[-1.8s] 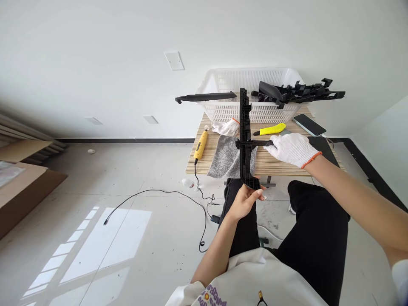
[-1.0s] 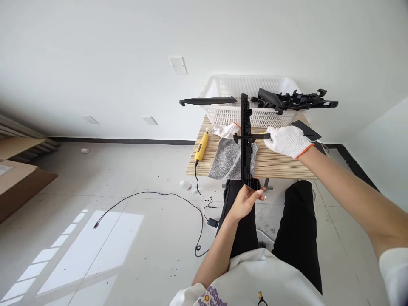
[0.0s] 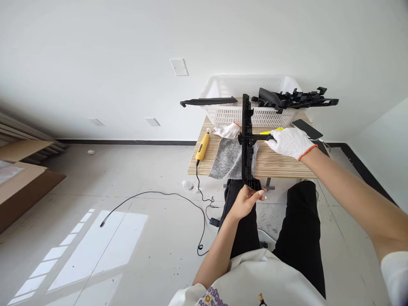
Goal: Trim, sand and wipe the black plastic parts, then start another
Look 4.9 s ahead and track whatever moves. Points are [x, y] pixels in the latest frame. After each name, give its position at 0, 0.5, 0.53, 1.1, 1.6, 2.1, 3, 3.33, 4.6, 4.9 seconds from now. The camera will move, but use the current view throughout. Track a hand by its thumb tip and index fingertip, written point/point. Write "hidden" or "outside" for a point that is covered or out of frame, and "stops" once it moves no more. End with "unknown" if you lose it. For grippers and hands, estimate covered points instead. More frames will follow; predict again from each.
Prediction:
black caliper: [260, 137] [303, 127] [301, 130] [264, 123] [262, 124] [265, 119] [269, 133] [269, 134] hidden [280, 149]
right hand: [268, 139]/[273, 137] [296, 135]/[304, 137] [293, 138]/[302, 140] [267, 126]/[276, 128] [269, 127]/[275, 123] [269, 125]/[278, 122] [270, 141]/[270, 148] [270, 141]/[270, 148] unknown

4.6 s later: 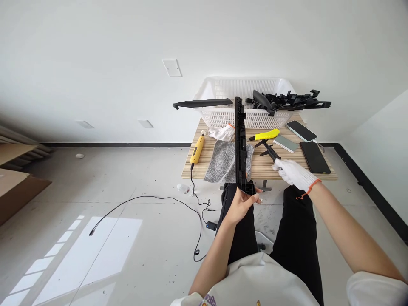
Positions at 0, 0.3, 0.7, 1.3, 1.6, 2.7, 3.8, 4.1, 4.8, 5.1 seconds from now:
black caliper: hidden [275, 151] [276, 150] [265, 127] [263, 124] [257, 125] stops

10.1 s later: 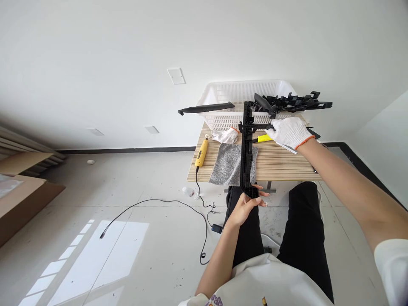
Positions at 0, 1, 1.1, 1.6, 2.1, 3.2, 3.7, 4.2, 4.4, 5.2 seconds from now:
long black plastic part: [247, 150] [245, 150] [244, 149] [242, 150] [242, 150] [237, 127] [242, 113] [244, 114] [242, 115] [237, 118]
black caliper: [261, 127] [276, 155] [273, 153] stops
yellow utility knife: [265, 139] [265, 139] [265, 139] [265, 139] [265, 139] [273, 163] [264, 156] [262, 155] [263, 158] [265, 158]
left hand: [261, 198]/[261, 188] [262, 197]/[260, 186] [262, 196]/[257, 185] [260, 196]/[253, 180] [260, 196]/[257, 184] [253, 162]/[243, 156] [231, 142]/[238, 143] [234, 151]/[239, 148] [234, 152]/[238, 149] [235, 157]/[236, 147]
right hand: [268, 129]/[276, 127] [272, 158]/[283, 166] [269, 157]/[281, 164] [284, 144]/[286, 141] [281, 142]/[287, 140] [273, 169]/[272, 162] [263, 160]/[263, 156] [261, 163]/[261, 159] stops

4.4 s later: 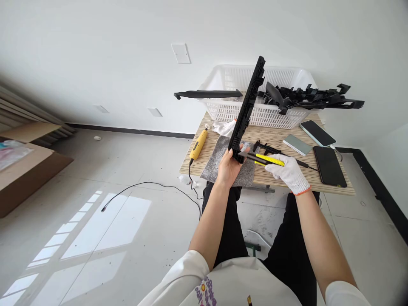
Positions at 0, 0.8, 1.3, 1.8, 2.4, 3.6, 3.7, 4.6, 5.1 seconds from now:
long black plastic part: [247, 107] [240, 110] [238, 112] [237, 120] stops
yellow utility knife: [265, 159] [267, 159] [263, 167] [267, 162] [270, 166] [268, 169] [270, 166] [268, 177] [271, 167]
left hand: [233, 149]/[237, 146] [233, 155]/[236, 143] [234, 158]/[234, 140] [233, 148]/[237, 145] [237, 151]/[236, 139] [237, 149]/[229, 135] stops
right hand: [262, 166]/[263, 160] [264, 168]/[263, 161] [264, 170]/[264, 163] [265, 170]/[265, 164] [268, 173]/[268, 166] [268, 177]/[266, 168] [269, 175]/[266, 167] [268, 181]/[265, 173] [271, 177]/[268, 169]

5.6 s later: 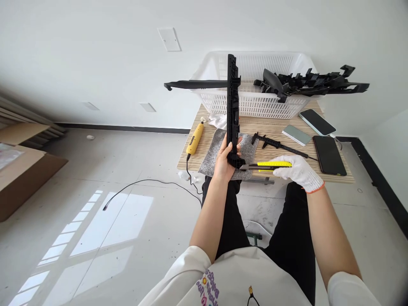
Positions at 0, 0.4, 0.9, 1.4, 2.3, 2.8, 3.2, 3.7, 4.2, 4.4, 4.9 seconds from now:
long black plastic part: [233, 110] [233, 111] [235, 112] [235, 118] stops
yellow utility knife: [270, 165] [270, 163] [268, 155] [260, 154] [261, 153] [262, 151] [261, 153] [259, 153] [260, 149] [260, 154] [258, 159]
left hand: [233, 143]/[229, 128] [234, 143]/[229, 128] [233, 146]/[231, 130] [235, 150]/[232, 131] [234, 148]/[236, 132] [232, 140]/[237, 133] [227, 138]/[238, 134] [246, 147]/[237, 132] [239, 142]/[234, 132] [234, 142]/[232, 132] [231, 142]/[235, 133]
right hand: [270, 170]/[267, 162] [270, 170]/[267, 162] [267, 161]/[267, 156] [264, 160]/[264, 155] [263, 162]/[262, 157] [264, 158]/[264, 153] [263, 159]/[263, 155] [261, 159]/[260, 155] [263, 156]/[261, 151] [263, 161]/[261, 154] [261, 163]/[259, 156]

